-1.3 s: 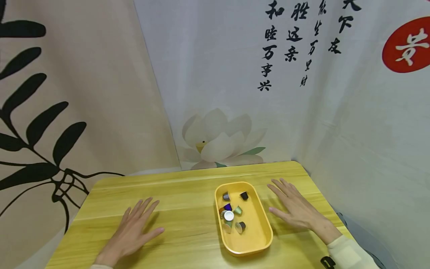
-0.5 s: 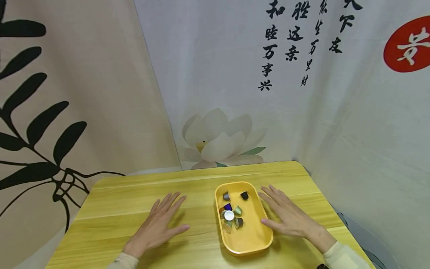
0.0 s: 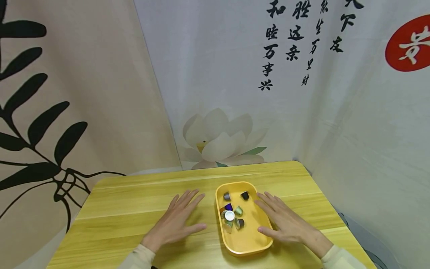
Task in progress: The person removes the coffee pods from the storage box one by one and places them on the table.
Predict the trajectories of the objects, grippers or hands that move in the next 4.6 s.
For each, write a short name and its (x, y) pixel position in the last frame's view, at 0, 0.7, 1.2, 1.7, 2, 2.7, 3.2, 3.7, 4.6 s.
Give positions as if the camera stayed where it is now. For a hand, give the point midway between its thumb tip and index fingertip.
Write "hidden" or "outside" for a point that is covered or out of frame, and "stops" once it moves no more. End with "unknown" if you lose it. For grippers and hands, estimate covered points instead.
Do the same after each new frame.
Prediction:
coffee pod with silver foil lid: (230, 216) (230, 216) (230, 216) (230, 217) (230, 216) (231, 215) (232, 214) (232, 211) (215, 208)
left hand: (201, 209) (227, 213) (233, 217) (232, 218) (231, 217) (230, 218) (230, 217) (229, 214) (212, 213)

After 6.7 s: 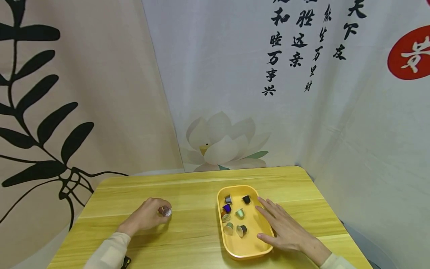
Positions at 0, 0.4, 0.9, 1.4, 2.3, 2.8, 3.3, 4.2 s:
left hand: (167, 215) (170, 215) (172, 214) (173, 213) (179, 205) (200, 206) (226, 214) (241, 228)

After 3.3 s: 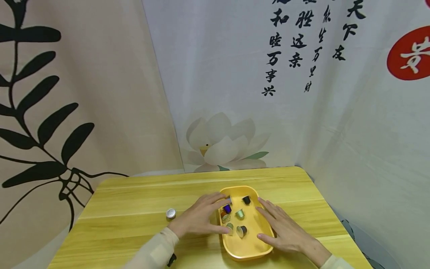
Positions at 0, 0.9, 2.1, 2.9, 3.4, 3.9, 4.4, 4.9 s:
dark gray coffee pod: (241, 232) (241, 232) (242, 228) (242, 215) (232, 213) (215, 211) (199, 211) (180, 211)
left hand: (226, 215) (240, 229) (241, 233) (242, 217) (233, 213) (219, 213) (202, 214) (182, 214)

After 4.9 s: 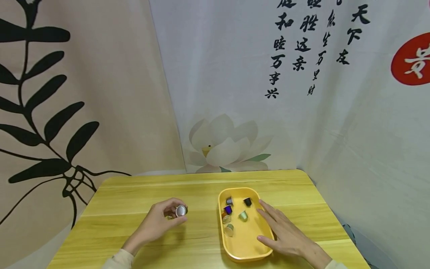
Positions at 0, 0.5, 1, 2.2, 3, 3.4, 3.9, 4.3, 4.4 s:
dark gray coffee pod: (181, 211) (162, 214) (159, 218) (168, 227) stops
left hand: (183, 214) (164, 215) (159, 218) (169, 229) (169, 230) (169, 230) (161, 224) (163, 218) (166, 215)

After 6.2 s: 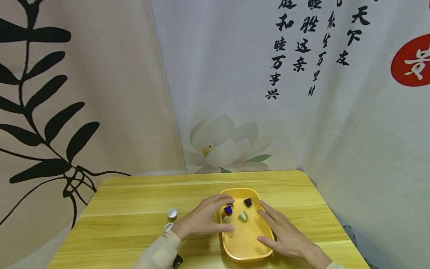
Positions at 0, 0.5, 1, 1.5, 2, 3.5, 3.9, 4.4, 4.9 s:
light green coffee pod: (243, 217) (243, 217) (243, 217) (243, 217) (243, 217) (233, 210) (226, 210) (215, 211) (200, 210)
left hand: (231, 213) (239, 217) (244, 217) (243, 219) (239, 217) (234, 212) (228, 214) (217, 214) (201, 213)

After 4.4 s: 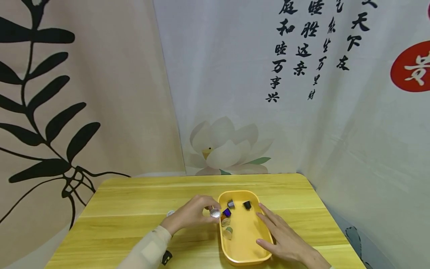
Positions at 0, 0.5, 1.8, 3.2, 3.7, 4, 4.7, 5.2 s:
light green coffee pod: (215, 213) (199, 211) (168, 233) (165, 245) stops
left hand: (216, 216) (201, 215) (169, 235) (167, 247) (167, 246) (166, 246) (157, 232) (165, 222)

